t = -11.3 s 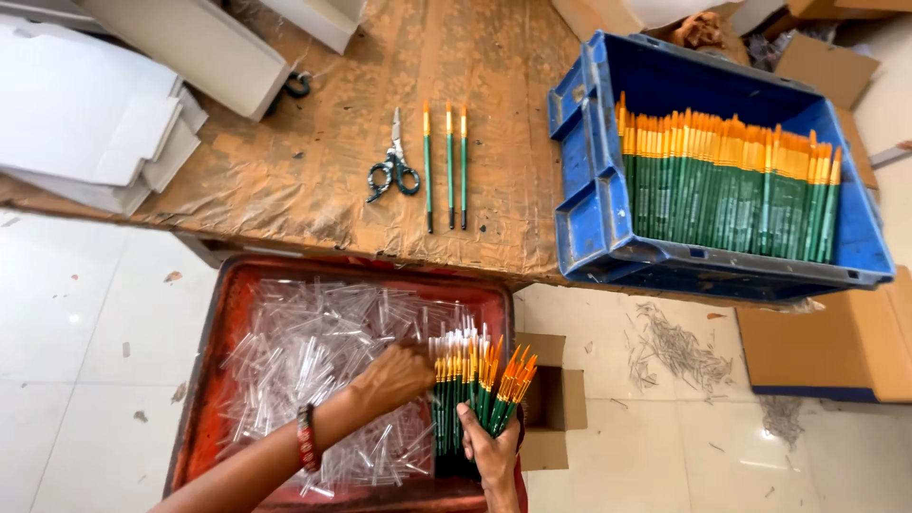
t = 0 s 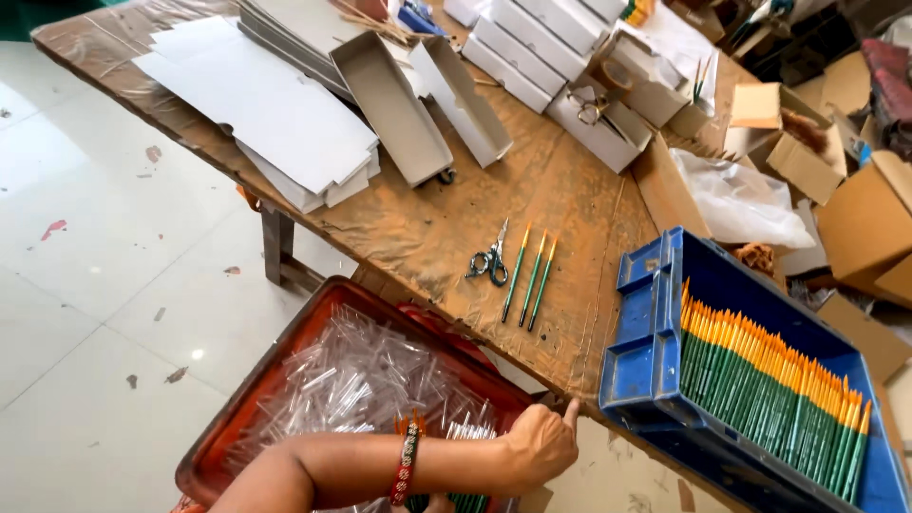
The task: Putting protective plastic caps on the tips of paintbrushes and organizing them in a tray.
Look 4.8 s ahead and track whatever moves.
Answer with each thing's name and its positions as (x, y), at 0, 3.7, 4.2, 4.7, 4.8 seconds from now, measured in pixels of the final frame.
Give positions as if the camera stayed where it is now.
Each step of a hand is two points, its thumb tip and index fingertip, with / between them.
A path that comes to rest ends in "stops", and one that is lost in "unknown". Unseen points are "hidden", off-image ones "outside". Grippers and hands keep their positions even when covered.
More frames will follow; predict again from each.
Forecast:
left hand: (550, 472)/(563, 438) (478, 349)/(471, 343) (477, 357)/(474, 346) (514, 512)/(517, 486) outside/(515, 502)

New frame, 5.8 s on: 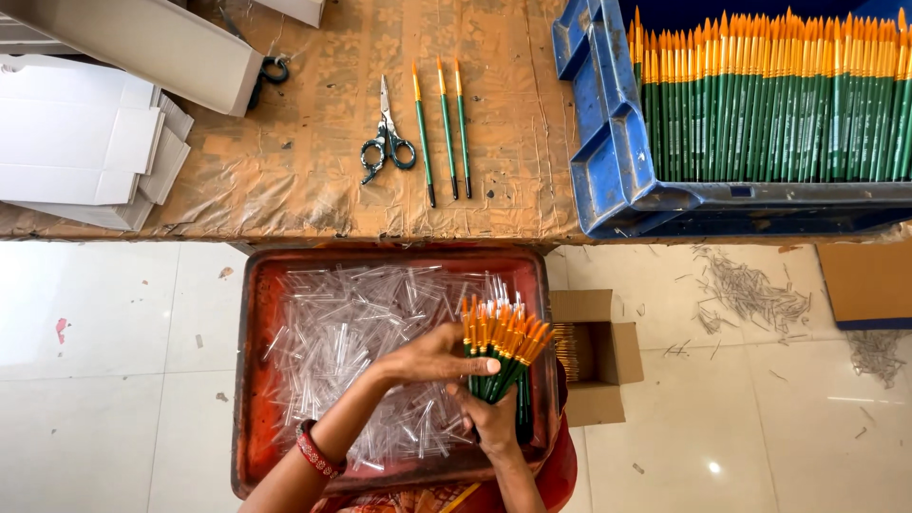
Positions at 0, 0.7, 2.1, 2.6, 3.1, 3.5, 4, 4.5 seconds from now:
bunch of green paintbrushes with orange tips: (500, 358) (523, 350) (564, 365) (564, 385) (569, 404) (524, 378) (570, 393) (579, 392)
clear plastic brush cap: hidden hidden hidden (498, 277) (514, 287) (494, 319) (524, 310) (523, 312)
left hand: (493, 365)/(496, 327) (442, 298)/(454, 293) (478, 358)/(480, 348) (496, 290)/(514, 289) (507, 295)/(526, 297) (498, 325)/(493, 319) (499, 312)/(517, 313) (521, 332)/(522, 339)
right hand: (452, 386)/(462, 377) (484, 356)/(481, 360) (517, 371)/(516, 364) (517, 395)/(516, 381) (516, 411)/(519, 397) (522, 382)/(533, 381) (523, 396)/(530, 378) (523, 397)/(531, 379)

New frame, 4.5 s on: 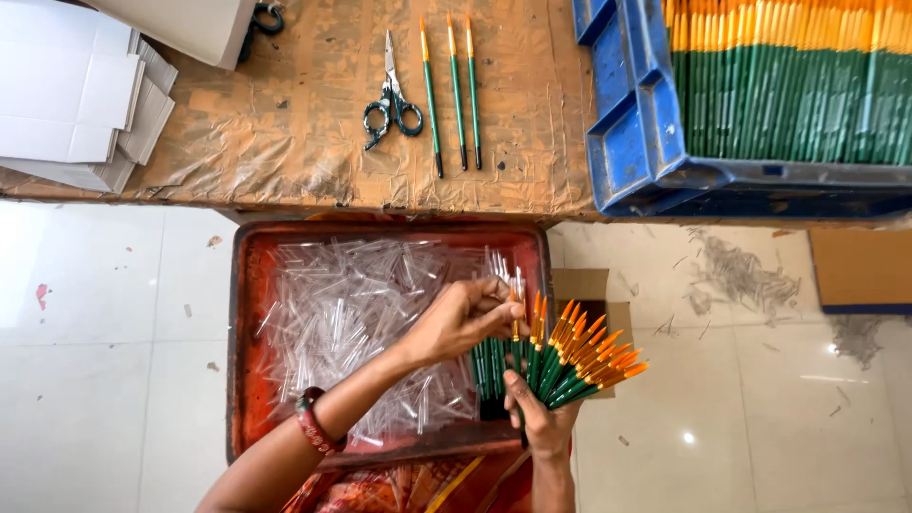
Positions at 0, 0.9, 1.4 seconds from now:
bunch of green paintbrushes with orange tips: (570, 368) (524, 326) (539, 325)
single green paintbrush: (517, 349) (469, 325) (477, 322)
left hand: (515, 307)/(515, 314) (451, 359)/(447, 358) (462, 359)/(455, 359)
right hand: (513, 372)/(522, 355) (484, 331)/(493, 320) (498, 330)/(497, 321)

